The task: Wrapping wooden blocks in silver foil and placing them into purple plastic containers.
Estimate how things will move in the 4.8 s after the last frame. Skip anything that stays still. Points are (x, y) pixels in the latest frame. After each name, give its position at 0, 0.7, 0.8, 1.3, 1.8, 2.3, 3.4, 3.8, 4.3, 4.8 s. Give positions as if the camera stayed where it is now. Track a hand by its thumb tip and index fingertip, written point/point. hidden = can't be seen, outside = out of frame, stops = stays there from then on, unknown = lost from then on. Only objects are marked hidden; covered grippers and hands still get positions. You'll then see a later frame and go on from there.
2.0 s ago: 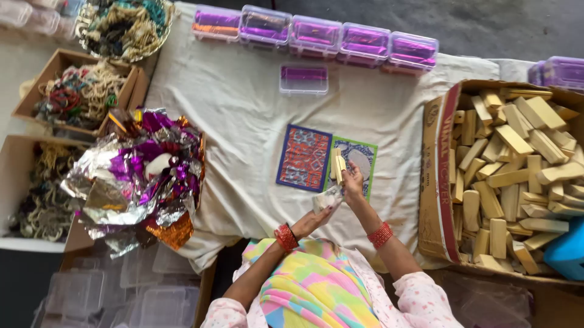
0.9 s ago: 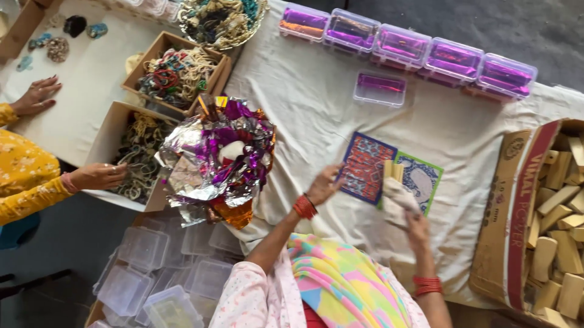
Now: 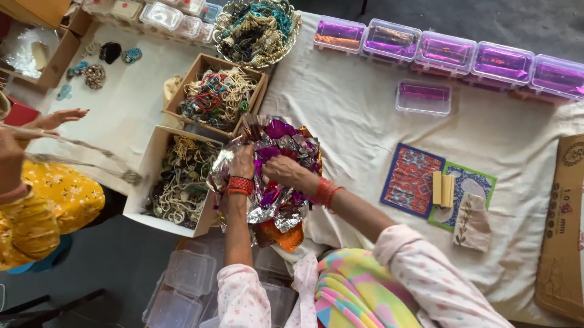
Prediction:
pale wooden block: (437, 188) (437, 188) (437, 188) (437, 188) (437, 188) (437, 188) (437, 188) (437, 188) (437, 188) (459, 203)
pale wooden block: (448, 190) (448, 190) (448, 190) (448, 190) (448, 190) (448, 190) (448, 190) (458, 201) (467, 211) hidden
silver and red foil sheet: hidden hidden hidden (278, 150) (275, 151) (256, 153) (382, 212) (446, 227) (420, 225) (366, 234)
smooth white stone: hidden (272, 176) (273, 175) (272, 172) (278, 172) (278, 180) (266, 190) stops
left hand: (247, 159)/(251, 146) (256, 160)/(253, 155) (251, 158)/(247, 151) (240, 158)/(240, 153) (270, 167)/(257, 167) (232, 160)/(231, 155) (372, 189)/(382, 192) (425, 221)/(414, 212) (398, 238)/(385, 231) (383, 238)/(381, 231)
right hand: (272, 174)/(268, 168) (288, 184)/(268, 165) (287, 186)/(270, 163) (283, 189)/(273, 161) (279, 188)/(274, 159) (282, 196)/(273, 169) (408, 201)/(396, 190) (485, 215)/(487, 205) (468, 211)/(471, 201) (464, 218)/(460, 199)

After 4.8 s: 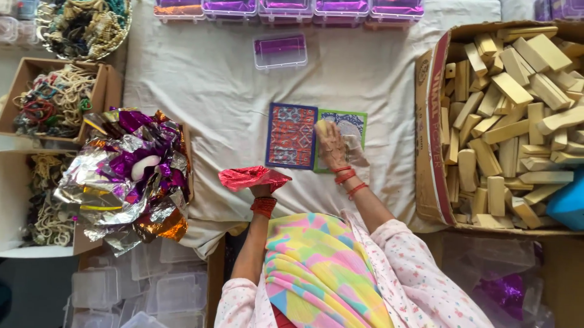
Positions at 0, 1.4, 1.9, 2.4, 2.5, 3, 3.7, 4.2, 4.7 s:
pale wooden block: (321, 128) (364, 136) stops
silver and red foil sheet: (254, 179) (314, 142) (317, 147) (314, 151) (312, 151) (309, 143) (311, 135) stops
left hand: (271, 178)/(267, 172) (299, 163)/(293, 151) (315, 152)/(326, 139) (308, 152)/(320, 136) (307, 157)/(320, 139) (308, 134)/(318, 124) (312, 130)/(322, 116) (311, 131)/(324, 118) (312, 132)/(326, 124)
right hand: (325, 140)/(317, 124) (328, 163)/(324, 163) (330, 174)/(326, 170) (327, 184)/(324, 180) (322, 177)/(317, 171) (299, 168)/(296, 156) (298, 172)/(291, 158) (290, 188)/(284, 173) (311, 154)/(316, 143)

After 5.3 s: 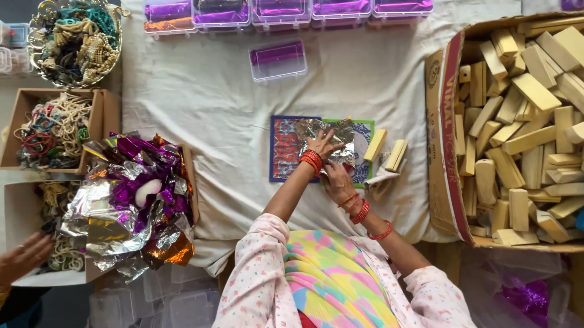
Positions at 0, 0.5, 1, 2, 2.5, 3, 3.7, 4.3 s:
pale wooden block: (375, 145) (375, 145) (371, 118) (319, 123) stops
pale wooden block: (396, 155) (396, 155) (396, 155) (396, 155) (396, 155) (398, 129) (344, 116) (315, 125)
silver and red foil sheet: (327, 146) (319, 132) (323, 133) (319, 134) (317, 134) (323, 141) (322, 142) (314, 147)
left hand: (331, 152)/(344, 142) (323, 140)/(334, 131) (333, 147)/(340, 132) (336, 159)/(339, 144) (341, 163)/(344, 144) (336, 162)/(343, 145) (342, 168)/(349, 154) (343, 172)/(345, 159)
right hand: (322, 172)/(322, 162) (350, 168)/(350, 165) (364, 124)/(378, 111) (327, 120)/(319, 114) (324, 119)/(323, 118) (383, 129)/(403, 115) (351, 124)/(352, 111) (323, 130)/(317, 116)

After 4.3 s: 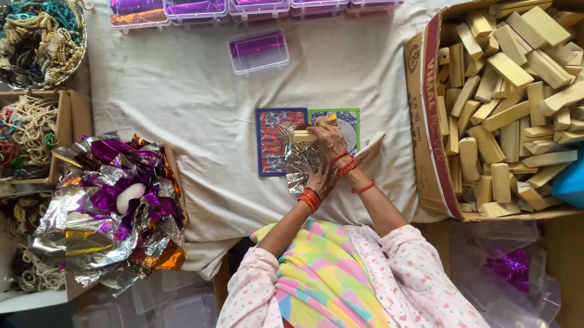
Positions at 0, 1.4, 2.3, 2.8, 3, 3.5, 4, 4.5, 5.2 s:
pale wooden block: (305, 138) (308, 144) (313, 144) (317, 142) (316, 138) (314, 135) (310, 139) stops
silver and red foil sheet: (306, 156) (311, 150) (315, 159) (314, 150) (314, 147) (315, 146) (312, 150) (310, 154) (309, 154)
left hand: (335, 179)/(337, 167) (292, 130)/(281, 116) (293, 134)/(295, 128) (307, 138)/(304, 128) (304, 139)/(305, 129) (303, 135)/(303, 133) (297, 137)/(299, 130) (298, 138)/(300, 132) (297, 143)/(298, 142)
right hand: (314, 140)/(308, 127) (317, 143)/(310, 126) (320, 194)/(310, 190) (325, 130)/(313, 112) (326, 124)/(313, 108) (321, 122)/(319, 120) (316, 133)/(318, 130) (319, 140)/(318, 136) (320, 141)/(317, 137)

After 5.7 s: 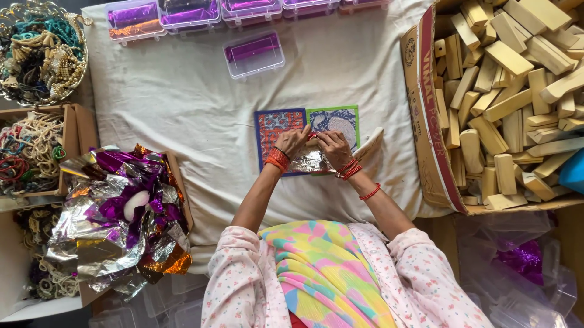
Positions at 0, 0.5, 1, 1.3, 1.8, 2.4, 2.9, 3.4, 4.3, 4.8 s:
left hand: (302, 133)/(303, 130) (303, 135)/(305, 132) (304, 142)/(319, 134) (304, 144)/(317, 132) (304, 141)/(318, 131) (308, 144)/(317, 131) (304, 144)/(319, 132) (306, 145)/(318, 135) (307, 150)/(312, 144) (278, 170)/(277, 169)
right hand: (320, 143)/(319, 136) (320, 144)/(317, 137) (321, 153)/(318, 141) (319, 169)/(312, 152) (313, 191)/(307, 179) (325, 148)/(327, 141) (327, 145)/(329, 138) (319, 124)/(315, 119) (321, 148)/(313, 139) (321, 149)/(312, 140)

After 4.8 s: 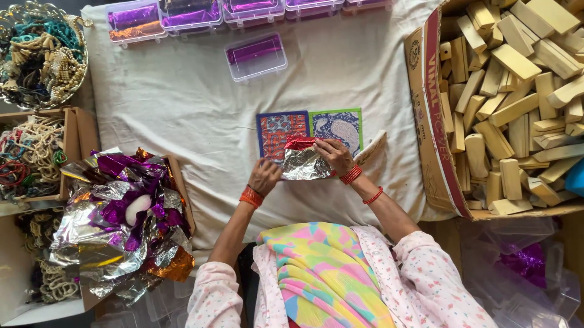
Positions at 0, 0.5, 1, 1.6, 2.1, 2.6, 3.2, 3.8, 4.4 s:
left hand: (280, 174)/(279, 172) (312, 138)/(310, 141) (316, 140)/(316, 143) (315, 147)/(319, 137) (313, 148)/(319, 138) (314, 151)/(319, 139) (315, 149)/(320, 136) (309, 142)/(310, 138) (308, 143)/(311, 138)
right hand: (323, 153)/(314, 144) (322, 153)/(316, 147) (318, 167)/(314, 152) (320, 191)/(313, 176) (323, 179)/(322, 165) (328, 156)/(326, 149) (329, 153)/(326, 159) (326, 153)/(321, 159) (324, 152)/(316, 154)

